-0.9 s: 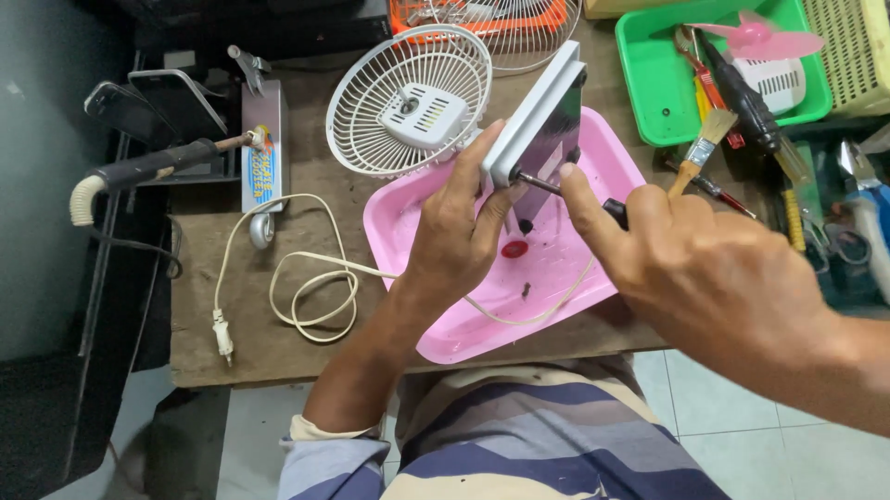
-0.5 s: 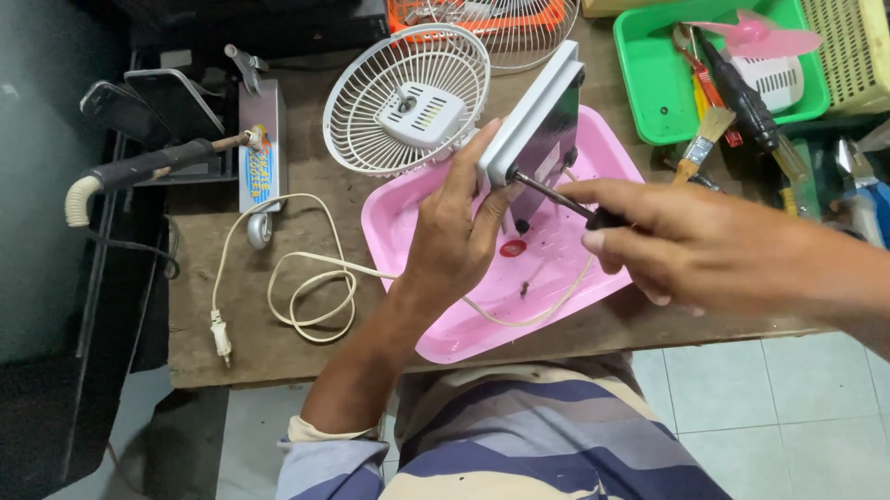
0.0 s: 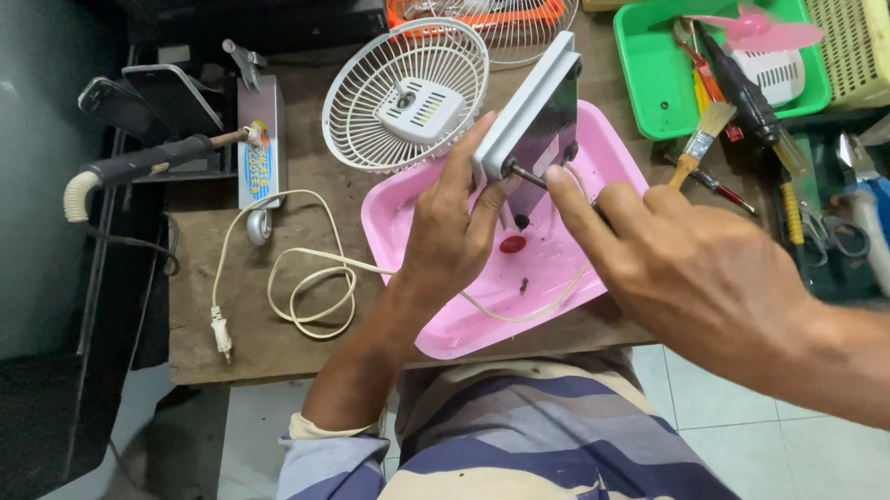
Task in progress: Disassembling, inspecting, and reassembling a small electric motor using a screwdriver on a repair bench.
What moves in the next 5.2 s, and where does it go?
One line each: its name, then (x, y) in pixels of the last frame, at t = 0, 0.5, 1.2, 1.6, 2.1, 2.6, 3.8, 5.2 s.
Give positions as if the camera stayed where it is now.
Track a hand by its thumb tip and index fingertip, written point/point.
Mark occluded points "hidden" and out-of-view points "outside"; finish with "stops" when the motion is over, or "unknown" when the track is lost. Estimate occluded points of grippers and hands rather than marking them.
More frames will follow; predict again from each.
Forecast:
black-handled screwdriver: (604, 211) (600, 211) (599, 210) (615, 222) (626, 222) (619, 231) stops
left hand: (508, 183)/(490, 121) (509, 182)/(492, 120) (509, 179)/(483, 114) (507, 169)/(527, 162) (524, 180)/(528, 140) (512, 172)/(520, 171) stops
right hand: (607, 229)/(563, 177) (644, 210)/(553, 169) (607, 199)/(540, 163) (589, 248)/(577, 150) (649, 263)/(638, 215) (717, 259)/(625, 234) (649, 269)/(664, 212) (642, 275)/(666, 204)

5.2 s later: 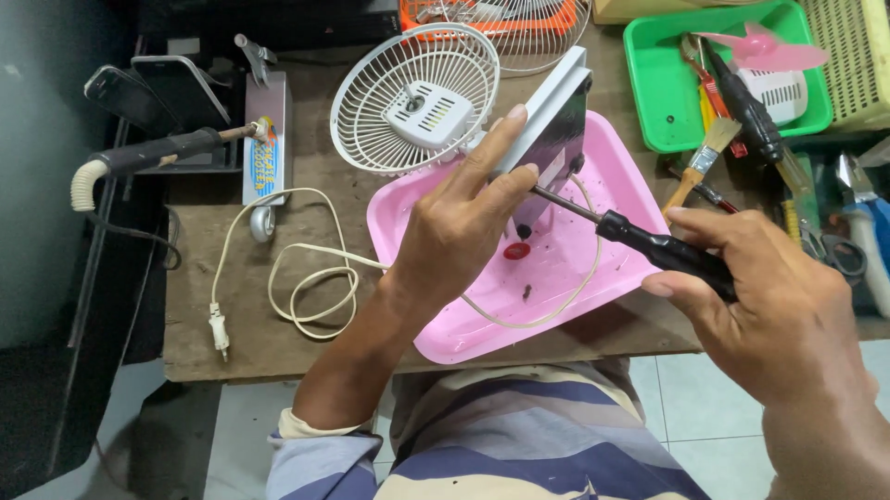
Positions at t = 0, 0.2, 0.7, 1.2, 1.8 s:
right hand: (651, 285)/(677, 215) (645, 272)/(661, 228) (640, 285)/(682, 205) (651, 272)/(664, 260) (662, 291)/(702, 218)

